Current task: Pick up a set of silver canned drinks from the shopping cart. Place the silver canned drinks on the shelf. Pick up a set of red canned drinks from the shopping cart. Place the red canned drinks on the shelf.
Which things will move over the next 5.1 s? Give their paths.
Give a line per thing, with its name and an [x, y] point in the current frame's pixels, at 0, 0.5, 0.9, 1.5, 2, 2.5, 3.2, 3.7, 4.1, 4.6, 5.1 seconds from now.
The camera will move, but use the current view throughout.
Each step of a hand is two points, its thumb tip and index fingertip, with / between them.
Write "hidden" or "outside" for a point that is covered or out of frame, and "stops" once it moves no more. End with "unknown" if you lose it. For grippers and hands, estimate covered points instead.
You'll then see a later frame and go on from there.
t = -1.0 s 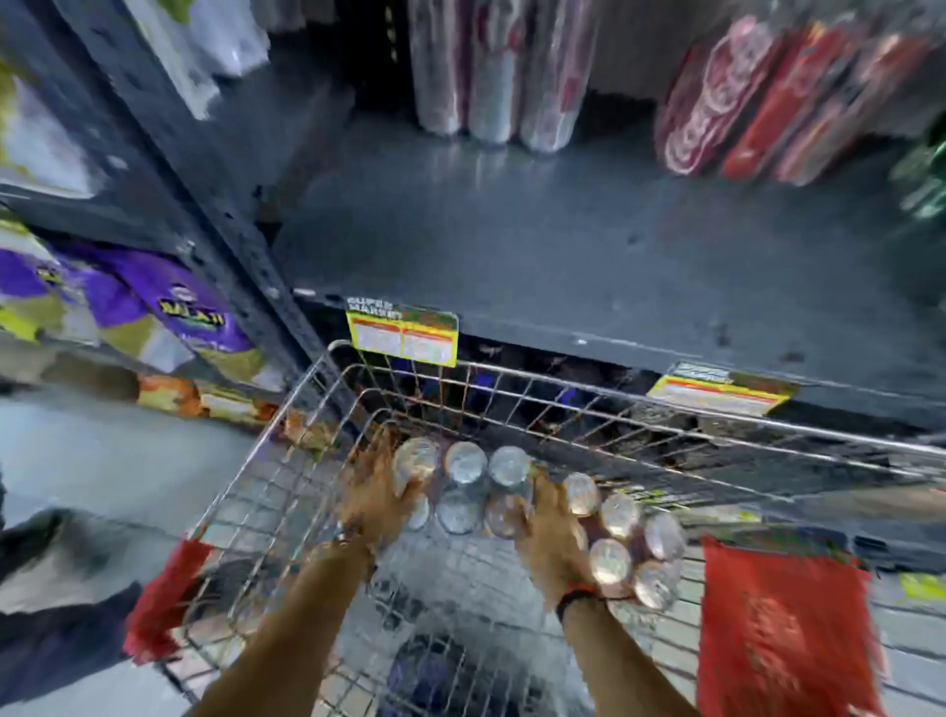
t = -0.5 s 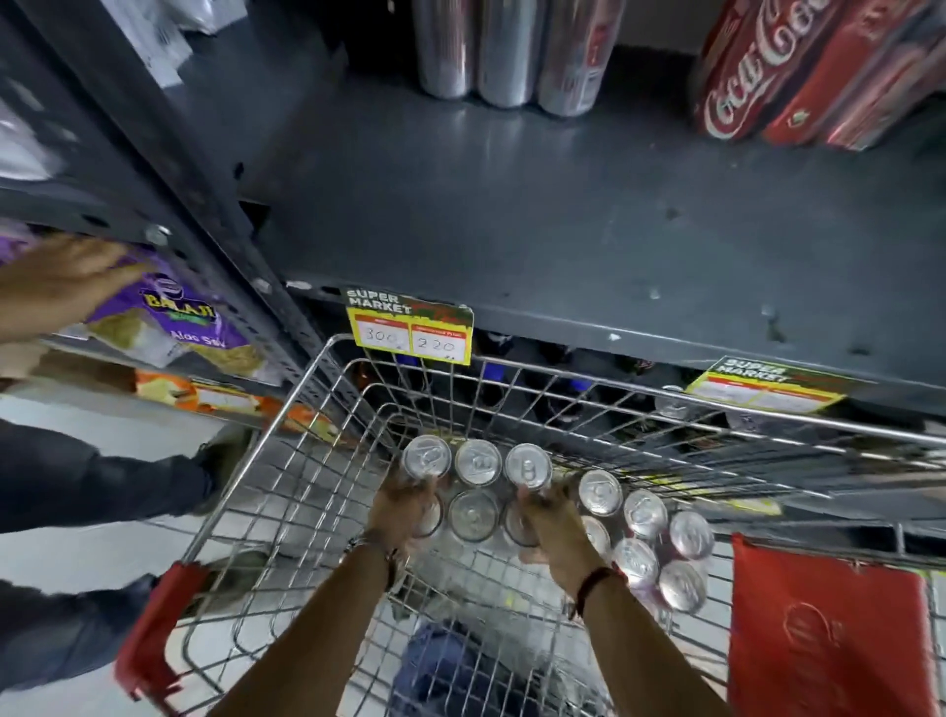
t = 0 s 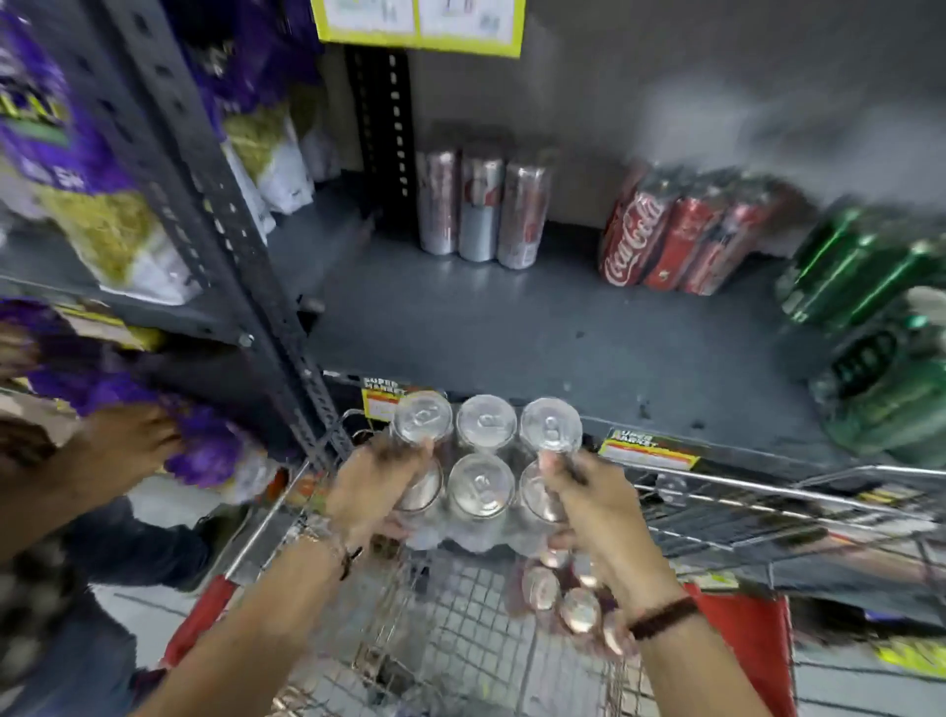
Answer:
six-pack of silver Diet Coke cans: [483, 470] [479, 311] [449, 284] [427, 282] stops
six-pack of red Coca-Cola cans: [576, 594] [576, 594] [576, 594] [576, 573] [584, 586] [626, 546] [724, 322] [709, 319] [688, 332] [694, 340] [696, 343]
left hand: [430, 437]/[427, 454] [420, 248]/[420, 270] [397, 217]/[402, 236] [525, 516]/[508, 510] [565, 577]/[547, 548] [590, 519]/[573, 515] [665, 287]/[650, 302] [657, 267]/[649, 279] [624, 401]/[599, 356] [632, 405]/[605, 358] [632, 405]/[603, 362]
right hand: [537, 450]/[538, 476] [536, 255]/[542, 281] [502, 223]/[504, 247] [617, 583]/[638, 571] [605, 605]/[610, 594] [661, 556]/[669, 554] [789, 285]/[803, 297] [788, 319]/[806, 307] [697, 400]/[734, 374] [698, 416]/[739, 384] [701, 417]/[741, 388]

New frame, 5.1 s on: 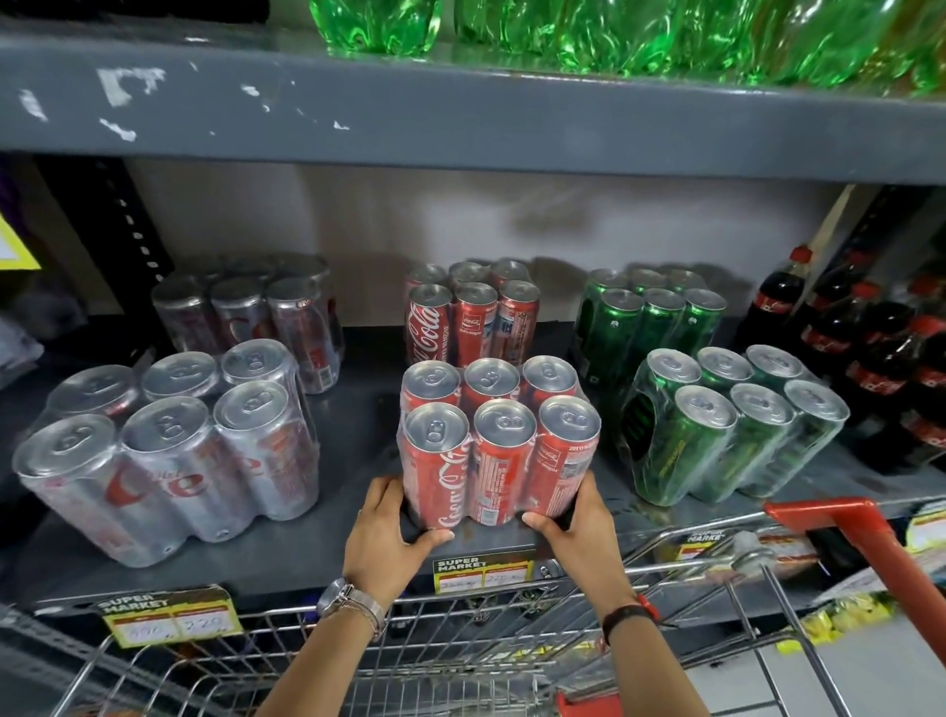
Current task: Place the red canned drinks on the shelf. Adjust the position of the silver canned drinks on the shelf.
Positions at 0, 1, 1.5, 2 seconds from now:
six-pack of silver Diet Coke cans: [176, 449] [176, 449] [219, 444] [233, 453]
left hand: [450, 526]/[414, 484] [181, 560]/[81, 535] [169, 554]/[137, 512] [167, 557]/[142, 510]
right hand: [522, 515]/[551, 473] [339, 543]/[347, 516] [254, 523]/[291, 465] [257, 547]/[306, 490]

